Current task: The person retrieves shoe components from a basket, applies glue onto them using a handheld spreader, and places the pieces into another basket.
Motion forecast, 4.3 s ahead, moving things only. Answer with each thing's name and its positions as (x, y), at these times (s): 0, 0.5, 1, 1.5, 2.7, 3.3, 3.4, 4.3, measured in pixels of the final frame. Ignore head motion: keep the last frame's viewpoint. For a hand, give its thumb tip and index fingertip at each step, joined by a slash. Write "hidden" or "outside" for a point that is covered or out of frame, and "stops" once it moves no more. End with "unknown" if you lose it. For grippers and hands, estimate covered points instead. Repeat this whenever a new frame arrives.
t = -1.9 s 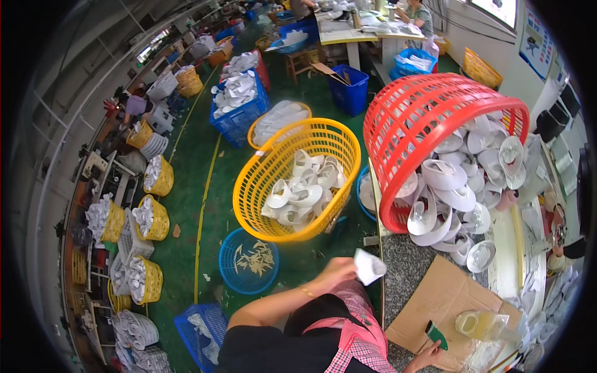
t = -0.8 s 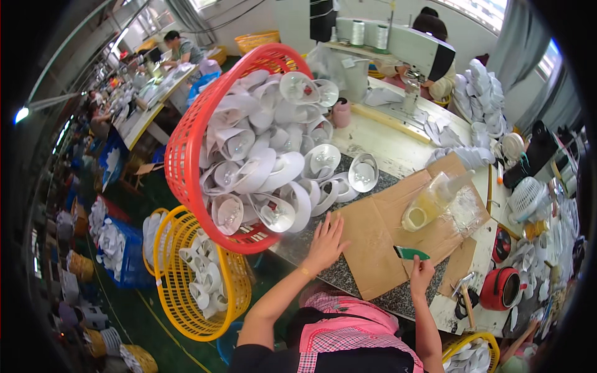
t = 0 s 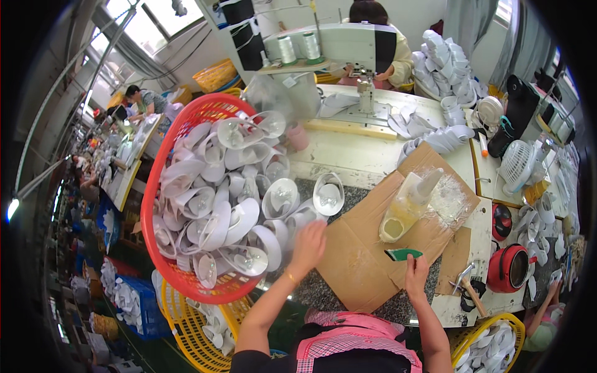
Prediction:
green glue spreader: (403, 254) (400, 232) (412, 239) (389, 254) (363, 246) (354, 270) (357, 263) (395, 230)
white shoe upper: (328, 194) (328, 194) (335, 201) (337, 256) (340, 240) (336, 268) (334, 267) (346, 257)
left hand: (325, 239)/(324, 227) (322, 199)/(319, 188) (333, 203)/(331, 199) (332, 249)/(335, 248) (332, 251)/(334, 248) (331, 286)/(327, 283) (329, 288)/(325, 284) (330, 257)/(330, 252)
right hand: (410, 255)/(410, 258) (408, 238)/(405, 230) (421, 237)/(417, 244) (397, 253)/(396, 261) (370, 251)/(370, 248) (362, 272)/(358, 268) (363, 268)/(361, 264) (400, 233)/(402, 232)

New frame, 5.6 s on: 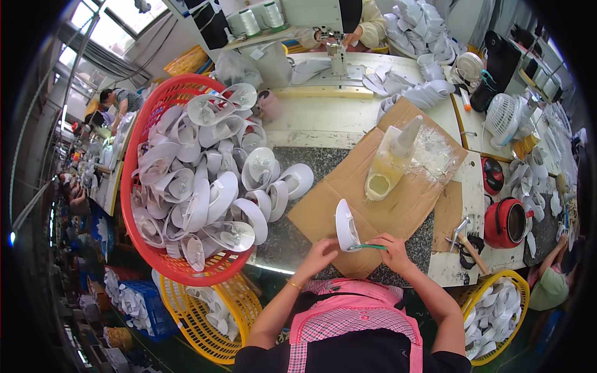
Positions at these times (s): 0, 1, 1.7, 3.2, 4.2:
green glue spreader: (369, 247) (369, 212) (357, 258) (401, 224) (391, 190)
white shoe upper: (347, 227) (346, 237) (333, 239) hidden hidden
left hand: (336, 245)/(338, 240) (342, 240)/(339, 221) (316, 240)/(318, 230) (205, 295)/(205, 298) (268, 176)/(260, 178)
right hand: (380, 247)/(371, 243) (380, 210)/(378, 206) (368, 257)/(358, 253) (405, 222)/(407, 229) (402, 197)/(401, 194)

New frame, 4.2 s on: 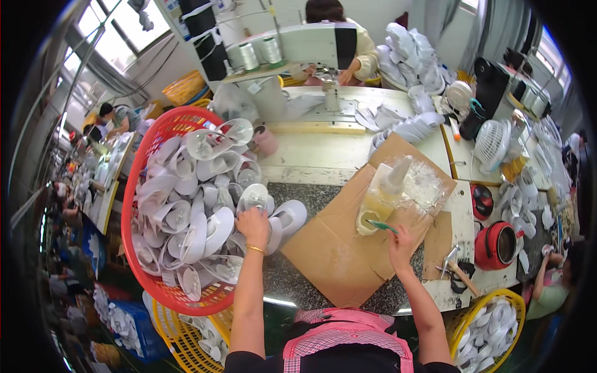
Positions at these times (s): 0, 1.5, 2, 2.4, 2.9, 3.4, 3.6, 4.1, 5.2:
green glue spreader: (382, 226) (348, 247) (347, 259) (339, 271) (375, 224) (346, 246) (332, 270) (359, 261) (373, 222)
white shoe upper: (254, 200) (333, 243) (322, 265) (319, 268) (322, 257) (330, 261) (327, 259) (340, 246) (321, 259)
left hand: (265, 212)/(256, 214) (325, 257)/(326, 252) (317, 286)/(312, 274) (307, 286)/(306, 280) (307, 262)/(308, 265) (309, 254)/(316, 256) (307, 248)/(315, 251) (319, 238)/(330, 244) (312, 255)/(318, 250)
right hand: (393, 232)/(392, 230) (358, 255)/(354, 249) (353, 268)/(351, 261) (343, 274)/(343, 270) (381, 230)/(383, 226) (351, 248)/(351, 247) (347, 268)/(337, 264) (366, 264)/(356, 259) (385, 227)/(386, 223)

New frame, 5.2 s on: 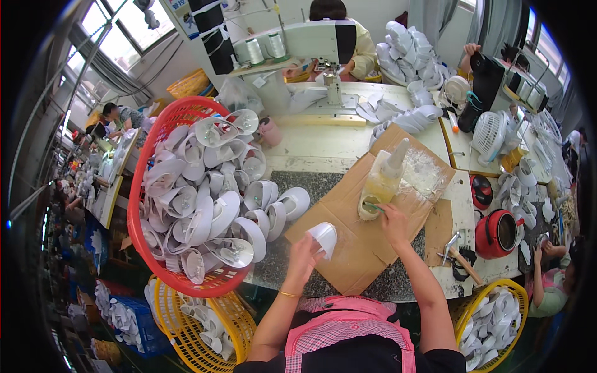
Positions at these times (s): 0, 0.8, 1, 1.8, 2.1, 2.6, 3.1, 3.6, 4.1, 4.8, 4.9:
green glue spreader: (373, 206) (360, 220) (345, 245) (357, 251) (359, 242) (369, 239) (383, 231) (377, 210) (360, 237) (372, 258) (368, 249)
white shoe upper: (323, 239) (331, 246) (332, 252) (323, 268) (249, 306) hidden hidden hidden hidden hidden hidden
white shoe upper: (294, 203) (294, 203) (294, 203) (294, 203) (294, 203) (294, 203) (294, 203) (312, 197) (336, 251) (340, 260) (340, 261)
white shoe upper: (276, 220) (276, 220) (276, 220) (276, 220) (276, 220) (276, 220) (276, 220) (281, 216) (289, 226) stops
left hand: (314, 237)/(319, 233) (330, 248)/(327, 235) (320, 251)/(321, 241) (304, 272)/(306, 268) (247, 316)/(247, 311) (194, 321)/(193, 322) (295, 244)/(294, 237) (308, 214)/(307, 209) (338, 265)/(337, 257) (324, 255)/(328, 257) (326, 258)/(331, 258)
right hand: (385, 210)/(385, 207) (364, 223)/(364, 220) (360, 244)/(353, 238) (366, 249)/(366, 252) (367, 240)/(371, 247) (379, 237)/(379, 242) (391, 232)/(390, 235) (386, 211)/(385, 207) (364, 238)/(368, 240) (380, 261)/(377, 257) (377, 258)/(374, 254)

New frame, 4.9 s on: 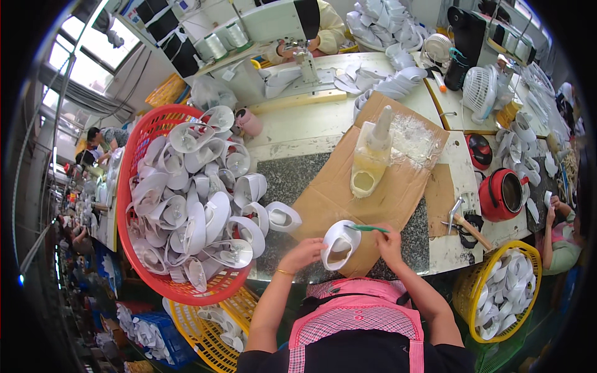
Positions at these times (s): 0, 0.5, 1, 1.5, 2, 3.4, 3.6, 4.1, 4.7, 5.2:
green glue spreader: (368, 228) (370, 185) (343, 212) (347, 233) (352, 228) (356, 233) (357, 231) (378, 188) (352, 226) (375, 181)
white shoe upper: (340, 244) (322, 223) (328, 225) (329, 222) (324, 222) (327, 235) (324, 243) (332, 236) (340, 234) (326, 236)
left hand: (326, 244)/(331, 242) (317, 234)/(320, 224) (315, 230)/(326, 225) (324, 248)/(328, 244) (318, 228)/(320, 214) (311, 240)/(312, 233) (311, 244)/(310, 236) (316, 225)/(321, 224) (318, 233)/(323, 232) (322, 238)/(320, 234)
right hand: (378, 236)/(374, 232) (380, 189)/(379, 186) (350, 217)/(349, 214) (358, 238)/(349, 231) (358, 229)/(353, 223) (368, 230)/(366, 231) (370, 225)/(371, 226) (382, 191)/(382, 192) (356, 225)/(355, 223) (382, 185)/(380, 182)

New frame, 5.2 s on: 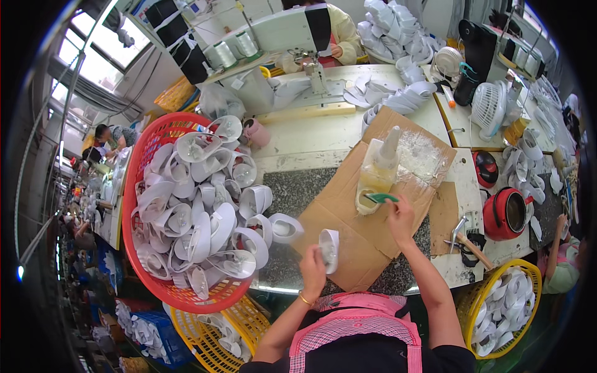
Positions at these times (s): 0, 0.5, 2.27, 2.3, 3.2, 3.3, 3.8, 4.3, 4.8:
green glue spreader: (381, 198) (333, 233) (369, 237) (367, 244) (399, 213) (388, 214) (375, 262) (376, 198) (344, 222)
white shoe upper: (328, 250) (317, 242) (334, 249) (331, 248) (207, 333) (208, 344) hidden hidden hidden
white shoe upper: (285, 228) (285, 228) (285, 228) (285, 228) (285, 228) (285, 228) (285, 228) (317, 236) (331, 250)
left hand: (324, 252)/(322, 248) (306, 240)/(307, 233) (332, 272)/(331, 268) (327, 271)/(326, 267) (219, 348)/(220, 345) (223, 349)/(226, 345) (290, 257)/(289, 256) (313, 246)/(304, 241) (325, 261)/(317, 257)
right hand: (387, 202)/(385, 199) (341, 237)/(341, 236) (384, 240)/(383, 236) (380, 250)/(377, 246) (399, 211)/(410, 210) (399, 210)/(405, 212) (387, 264)/(380, 259) (387, 201)/(386, 197) (347, 222)/(351, 222)

